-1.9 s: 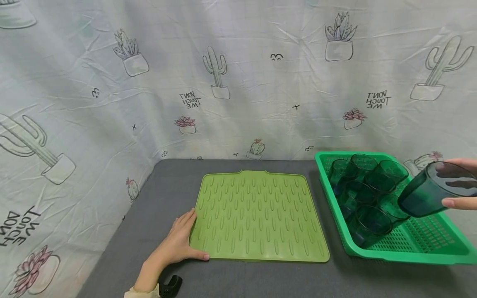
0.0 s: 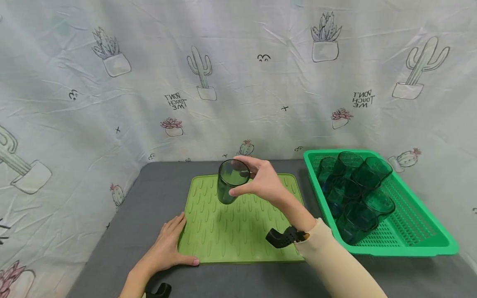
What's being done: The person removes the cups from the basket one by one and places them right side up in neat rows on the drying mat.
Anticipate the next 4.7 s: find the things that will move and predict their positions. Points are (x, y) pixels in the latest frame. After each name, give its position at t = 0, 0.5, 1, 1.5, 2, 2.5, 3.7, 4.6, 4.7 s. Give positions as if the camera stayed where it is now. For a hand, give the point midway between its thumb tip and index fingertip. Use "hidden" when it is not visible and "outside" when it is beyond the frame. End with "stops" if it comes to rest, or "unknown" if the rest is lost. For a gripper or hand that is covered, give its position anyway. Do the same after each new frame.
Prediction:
dark green translucent cup: (232, 180) (214, 178) (212, 176) (211, 177) stops
right hand: (228, 176) (208, 174) (206, 173) (206, 171) (204, 168) (203, 170) (204, 170) (232, 173) (236, 174)

